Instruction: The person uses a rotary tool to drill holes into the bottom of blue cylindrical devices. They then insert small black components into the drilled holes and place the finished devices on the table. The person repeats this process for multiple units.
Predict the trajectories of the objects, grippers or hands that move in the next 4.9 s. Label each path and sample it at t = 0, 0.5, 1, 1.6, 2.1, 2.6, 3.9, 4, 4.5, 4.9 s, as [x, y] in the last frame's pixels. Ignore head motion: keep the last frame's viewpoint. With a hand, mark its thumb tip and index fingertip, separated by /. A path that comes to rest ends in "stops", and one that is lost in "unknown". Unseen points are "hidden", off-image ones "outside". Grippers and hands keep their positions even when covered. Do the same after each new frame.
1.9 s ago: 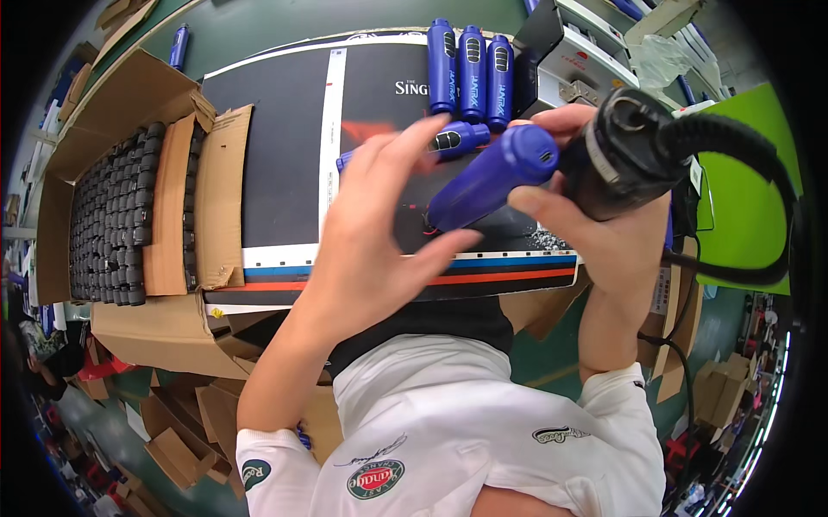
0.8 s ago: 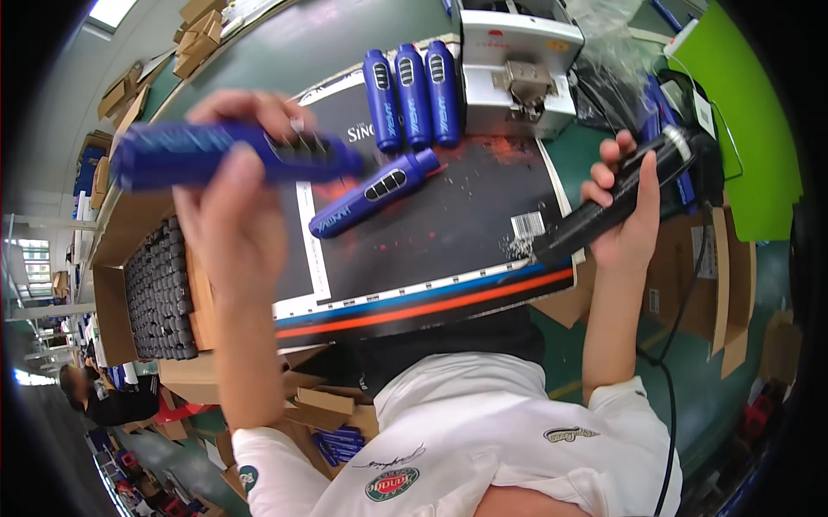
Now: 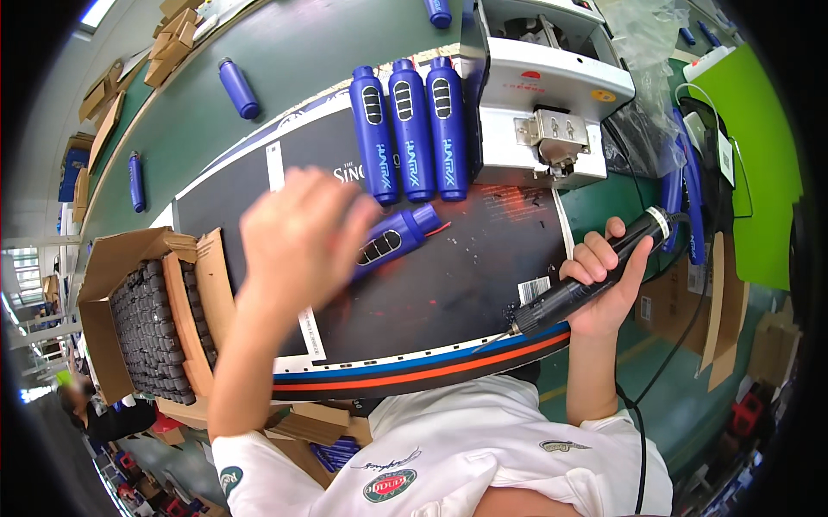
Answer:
black corded electric screwdriver: [593, 274] [646, 283] [748, 219] [633, 125] [644, 254] [467, 381] [488, 342] [483, 343] [533, 315] [574, 326]
blue cylindrical device: [386, 242] [383, 313] [391, 305] [390, 307] [382, 309] [381, 307] [366, 298] [359, 304] [449, 237] [459, 287]
small black cylindrical component: hidden hidden hidden hidden hidden hidden hidden hidden [190, 371] [283, 382]
left hand: [352, 208]/[346, 193] [403, 320]/[407, 273] [404, 310]/[405, 272] [412, 314]/[413, 274] [416, 314]/[409, 276] [420, 315]/[412, 280] [312, 416]/[260, 346] [314, 415]/[260, 350] [198, 380]/[181, 366] [295, 398]/[258, 360]
right hand: [647, 239]/[621, 230] [726, 282]/[697, 246] unknown

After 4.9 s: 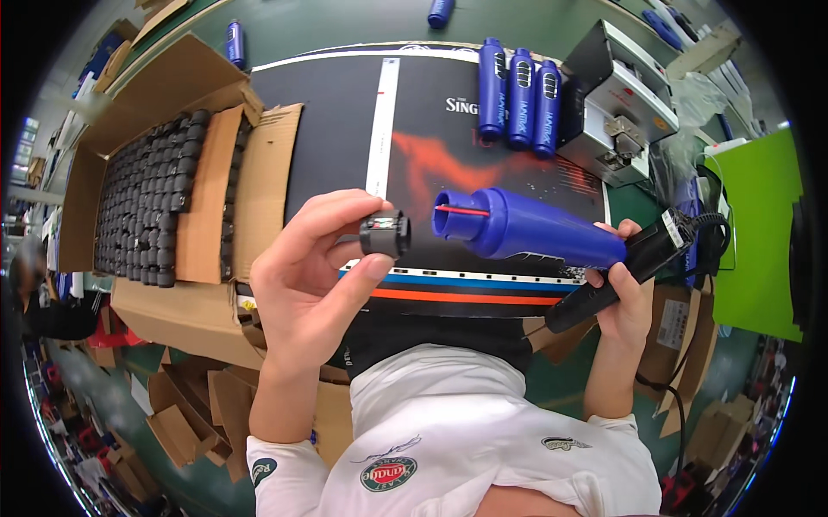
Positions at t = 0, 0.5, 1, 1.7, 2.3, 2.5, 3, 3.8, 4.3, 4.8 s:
black corded electric screwdriver: [624, 271] [644, 273] [684, 276] [560, 110] [672, 218] [643, 239] [608, 246] [655, 259] [734, 194] [708, 144]
blue cylindrical device: [528, 230] [538, 241] [566, 237] [456, 134] [426, 147] [417, 39] [436, 7] [387, 16] stops
blue cylindrical device: [441, 10] [441, 10] [441, 10] [441, 10] [441, 10] [441, 10] [441, 10] [532, 199] [529, 207] [530, 199]
small black cylindrical component: [384, 234] [440, 219] [448, 224] [485, 172] [513, 131] [521, 118] outside outside [555, 3] [555, 3]
left hand: [383, 262]/[370, 196] [422, 253]/[428, 199] [444, 250]/[451, 183] [505, 178]/[500, 150] [483, 152]/[482, 132] [449, 35]/[443, 11] [423, 12]/[451, 4] [462, 230]/[497, 189] [475, 242]/[502, 210] [473, 244]/[499, 209]
right hand: [613, 266]/[619, 224] [620, 276]/[632, 228] [654, 275]/[676, 227] [508, 167]/[534, 107] [694, 174]/[677, 149] [673, 214]/[657, 190] [632, 223]/[621, 209] [707, 255]/[690, 226] [785, 198]/[768, 161] [742, 92]/[730, 112]

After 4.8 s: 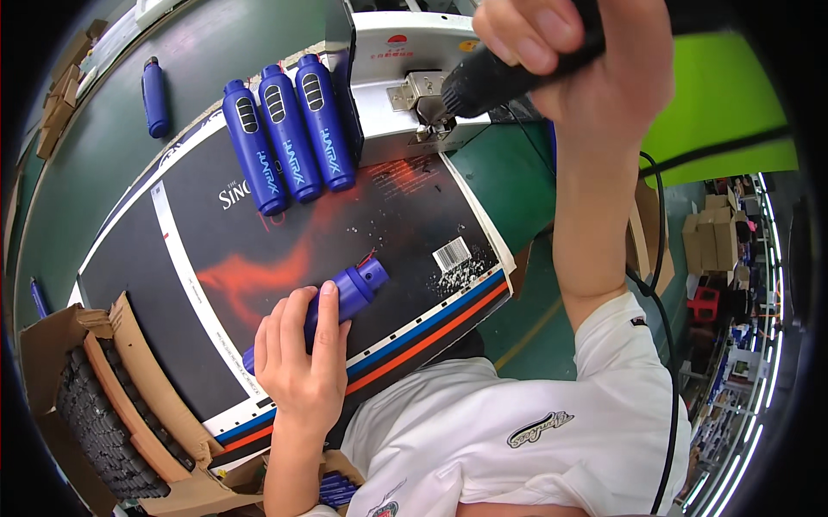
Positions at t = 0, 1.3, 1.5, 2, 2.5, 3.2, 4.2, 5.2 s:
black corded electric screwdriver: [550, 52] [461, 304] [442, 322] [466, 334] [441, 297] [445, 272] [567, 245] [448, 224]
blue cylindrical device: [321, 308] [310, 323] [310, 323] [310, 323] [213, 403] [325, 238] [405, 287] [222, 293]
small black cylindrical component: hidden hidden hidden hidden hidden [124, 447] [268, 391] hidden
right hand: outside [656, 370]/[525, 270] [583, 423]/[492, 301] [568, 419]/[498, 289] [449, 250]/[381, 216] [440, 238]/[411, 190] [541, 264]/[541, 172] [333, 291]/[317, 180]

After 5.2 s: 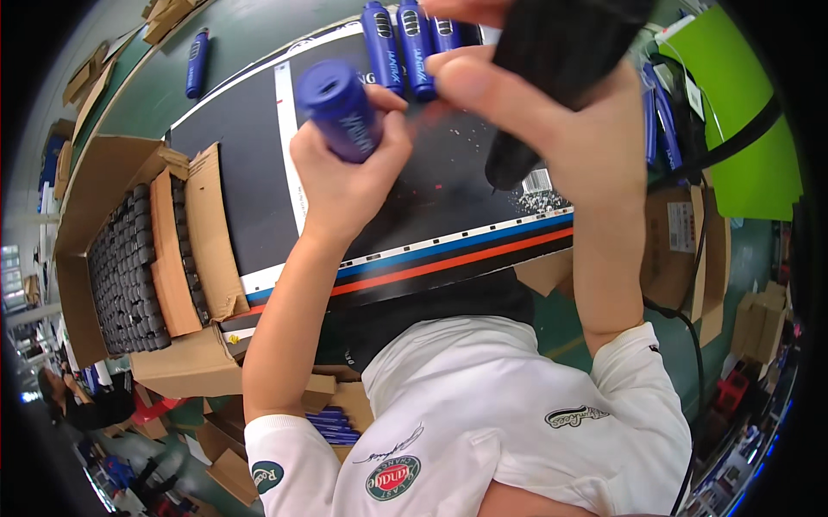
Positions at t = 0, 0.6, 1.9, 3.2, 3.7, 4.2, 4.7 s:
black corded electric screwdriver: [556, 71] [627, 141] [668, 162] [639, 40] [564, 77] [524, 73] [592, 153]
blue cylindrical device: [343, 114] [318, 108] [233, 42] stops
blue cylindrical device: [383, 48] [383, 48] [399, 165] [401, 191] [403, 189] [406, 194] [420, 146]
left hand: [397, 118]/[394, 109] [367, 89]/[360, 62] [400, 185]/[420, 121] [423, 202]/[420, 156] [430, 201]/[423, 158] [430, 201]/[424, 159] [406, 202]/[364, 120]
right hand: [466, 82]/[469, 30] [647, 103]/[625, 71] [738, 159]/[707, 120] unknown

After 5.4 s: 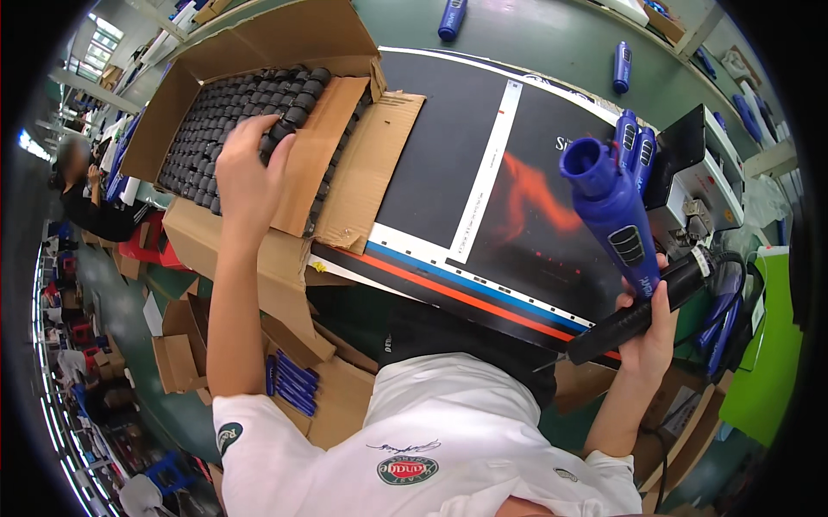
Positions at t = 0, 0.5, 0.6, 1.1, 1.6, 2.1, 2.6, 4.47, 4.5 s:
black corded electric screwdriver: [640, 308] [686, 334] [687, 338] [688, 336] [748, 317] [675, 179] [718, 288] [729, 329] [734, 329]
blue cylindrical device: [612, 217] [602, 290] [608, 288] [611, 289] [656, 260] [555, 167] [476, 144] [413, 11] [413, 11]
blue cylindrical device: [622, 66] [622, 66] [622, 66] [622, 66] [622, 66] [622, 66] [622, 66] [589, 248] [590, 251]
small black cylindrical component: [278, 132] [527, 238] [534, 243] [540, 247] [557, 238] hidden hidden hidden hidden
left hand: [292, 144]/[283, 119] [511, 257]/[530, 204] [517, 264]/[539, 213] [523, 266]/[547, 220] [543, 259]/[571, 226] [564, 236]/[584, 175] [585, 202]/[592, 192] [532, 259]/[577, 238] [534, 259]/[578, 239]
right hand: [656, 284]/[656, 257] [681, 322]/[695, 293] [683, 325]/[697, 296] [682, 323]/[699, 297] [731, 285]/[748, 260] [612, 189]/[644, 152] [715, 237]/[718, 214] [771, 363]/[768, 315] [776, 364]/[774, 314]

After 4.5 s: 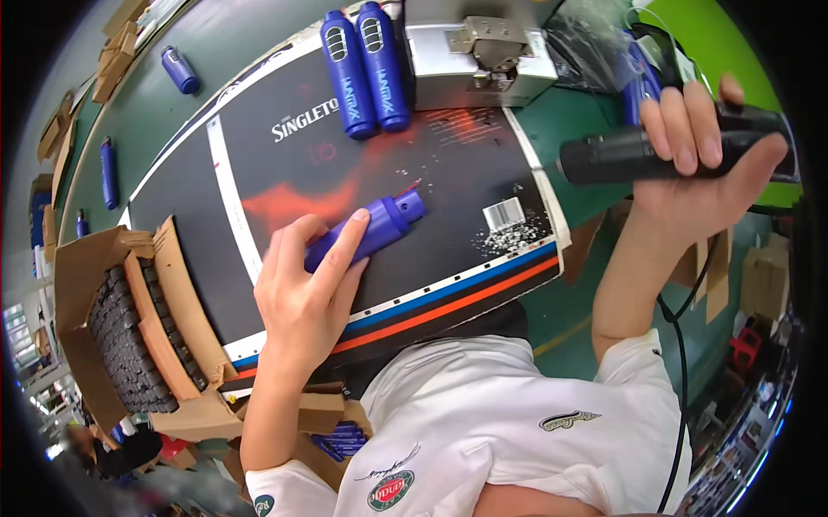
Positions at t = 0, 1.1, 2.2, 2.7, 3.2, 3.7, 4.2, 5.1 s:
black corded electric screwdriver: [673, 146] [616, 30] [358, 190] [484, 166] [449, 271] [513, 226] [606, 223] [684, 245]
blue cylindrical device: [360, 234] [332, 237] [304, 263] [307, 268] [219, 290] [364, 156] [433, 211] [472, 229]
small black cylindrical component: hidden hidden hidden hidden hidden [123, 331] [256, 325] [310, 278]
left hand: [347, 263]/[358, 214] [364, 261]/[364, 217] [370, 259]/[372, 218] [369, 255]/[366, 215] [288, 320]/[210, 243] [136, 333]/[120, 325] [263, 346]/[232, 306] [312, 303]/[300, 253]

